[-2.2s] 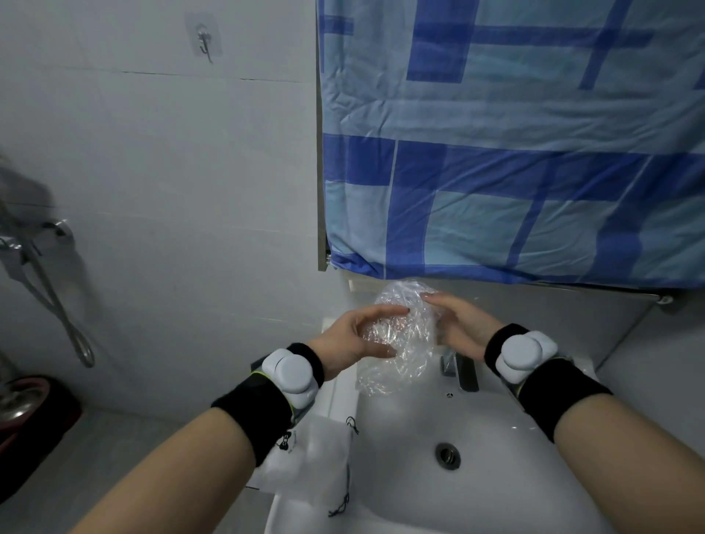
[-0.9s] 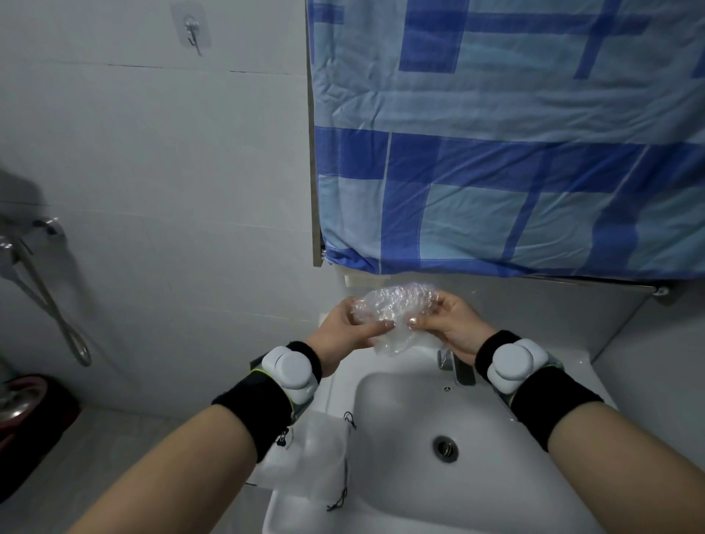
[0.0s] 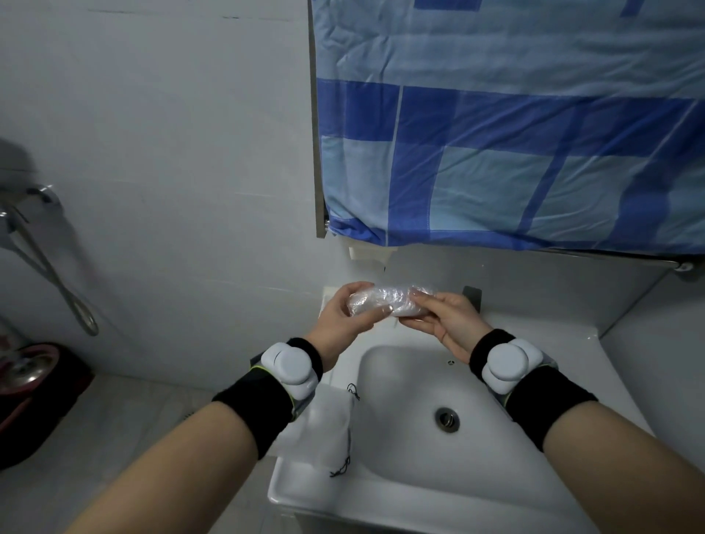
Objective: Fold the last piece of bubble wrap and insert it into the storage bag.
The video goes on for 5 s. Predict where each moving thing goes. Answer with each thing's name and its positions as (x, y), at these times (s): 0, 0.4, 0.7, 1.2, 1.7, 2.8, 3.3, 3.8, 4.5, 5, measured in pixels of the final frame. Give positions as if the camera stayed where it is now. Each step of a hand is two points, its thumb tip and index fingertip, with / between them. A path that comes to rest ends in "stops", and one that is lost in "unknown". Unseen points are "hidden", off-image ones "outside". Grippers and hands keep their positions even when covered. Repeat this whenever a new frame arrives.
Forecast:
clear bubble wrap piece: (390, 302) (393, 301) (388, 312) (396, 321) (402, 320) (392, 320) (394, 343) (395, 372) (393, 367) (397, 379)
left hand: (389, 314)/(376, 291) (369, 305)/(370, 299) (373, 306)/(364, 285) (389, 318)/(388, 312) (396, 329)/(379, 304) (401, 325)/(404, 301) (403, 339)/(400, 332) (406, 374)/(395, 346) (401, 381)/(401, 370) (401, 376)/(404, 381)
right hand: (411, 294)/(402, 300) (416, 289)/(406, 297) (414, 292)/(411, 305) (399, 296)/(400, 301) (390, 297)/(409, 270) (400, 312)/(393, 312) (400, 325)/(408, 322) (401, 354)/(401, 354) (399, 364)/(400, 364) (401, 372)/(400, 374)

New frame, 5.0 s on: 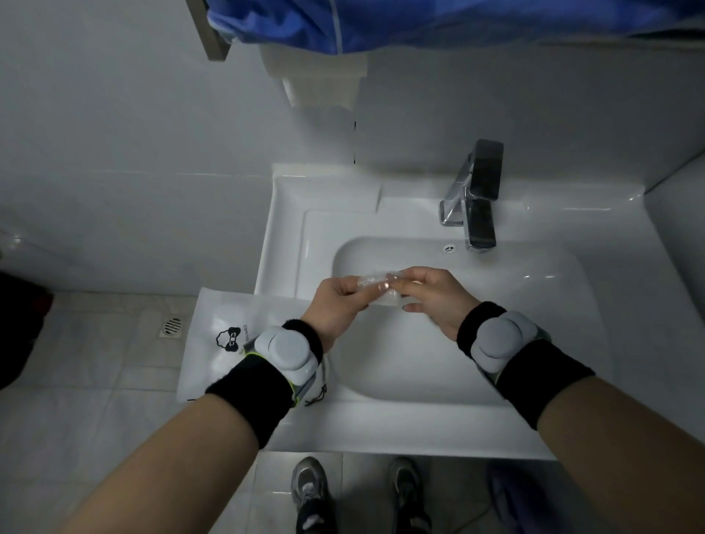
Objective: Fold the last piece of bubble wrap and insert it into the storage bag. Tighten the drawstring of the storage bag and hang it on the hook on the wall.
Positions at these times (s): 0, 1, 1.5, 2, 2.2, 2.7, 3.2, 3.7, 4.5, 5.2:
clear bubble wrap piece: (380, 288) (377, 286) (378, 287) (373, 291) (367, 294) (354, 316) (352, 332) (352, 304) (360, 275) (354, 254)
white drawstring bag with bear print: (237, 344) (237, 344) (237, 344) (237, 344) (237, 344) (237, 344) (242, 350) (258, 327) (357, 303) (364, 290)
left hand: (387, 285)/(390, 290) (378, 283)/(378, 273) (378, 283)/(382, 269) (374, 285)/(376, 282) (367, 289)/(367, 285) (342, 334)/(318, 305) (310, 355)/(301, 326) (320, 313)/(317, 287) (335, 253)/(334, 228) (321, 219)/(327, 199)
right hand: (386, 278)/(385, 281) (383, 274)/(387, 287) (384, 278)/(392, 272) (379, 280)/(377, 266) (373, 284)/(365, 286) (359, 308)/(364, 304) (356, 321)/(361, 319) (344, 298)/(354, 296) (364, 252)/(365, 259) (394, 184)/(392, 179)

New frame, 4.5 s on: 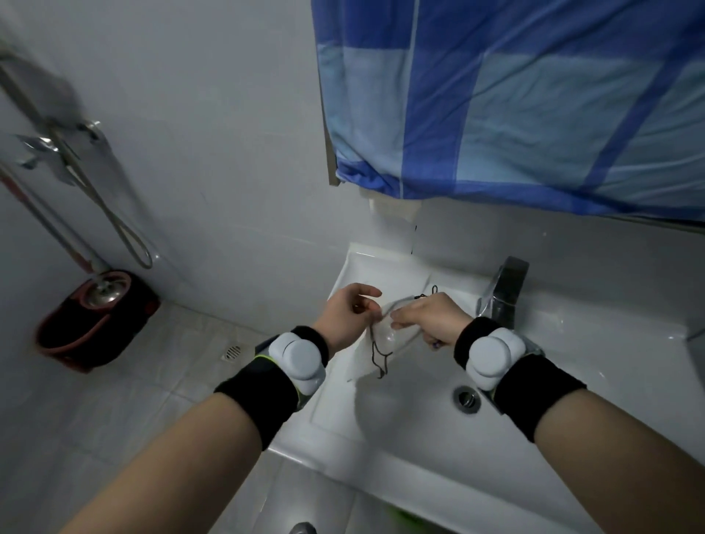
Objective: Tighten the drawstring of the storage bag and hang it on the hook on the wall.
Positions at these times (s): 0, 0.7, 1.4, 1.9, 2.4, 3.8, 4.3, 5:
clear bubble wrap piece: (389, 334) (384, 314) hidden hidden hidden hidden hidden hidden
white drawstring bag with bear print: (377, 344) (379, 327) (368, 316) (376, 324) (384, 313) (364, 308) (378, 325) (378, 331)
left hand: (375, 313)/(378, 296) (369, 287)/(375, 276) (361, 270)/(366, 258) (364, 278)/(358, 272) (351, 266)/(337, 276) (293, 246)/(290, 243) (318, 254)/(294, 277) (304, 244)/(277, 258)
right hand: (395, 317)/(396, 323) (419, 276)/(418, 273) (403, 268)/(404, 254) (417, 251)/(415, 253) (431, 251)/(434, 253) (488, 259)/(474, 285) (507, 248)/(494, 266) (501, 220)/(494, 239)

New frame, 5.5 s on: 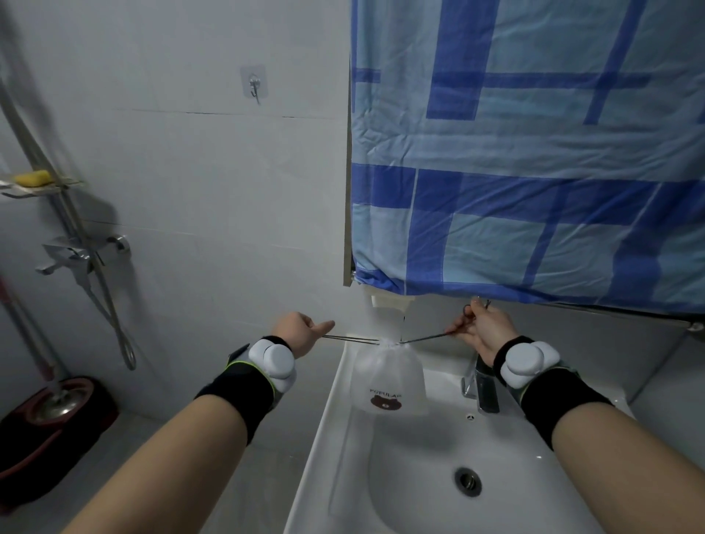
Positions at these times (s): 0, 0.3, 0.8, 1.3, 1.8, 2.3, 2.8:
white drawstring bag with bear print: (388, 379) (365, 367) (272, 304) (270, 270) (234, 214) (229, 186) (246, 206)
left hand: (331, 324)/(304, 335) (313, 276)/(285, 293) (270, 173)/(262, 159) (262, 125)/(252, 126) (239, 97)/(245, 90) (243, 85)/(235, 79) (251, 111)/(242, 110)
right hand: (472, 299)/(465, 313) (428, 266)/(423, 281) (303, 177)/(291, 185) (259, 148)/(244, 139) (237, 109)/(241, 95) (244, 88)/(245, 98) (256, 109)/(255, 115)

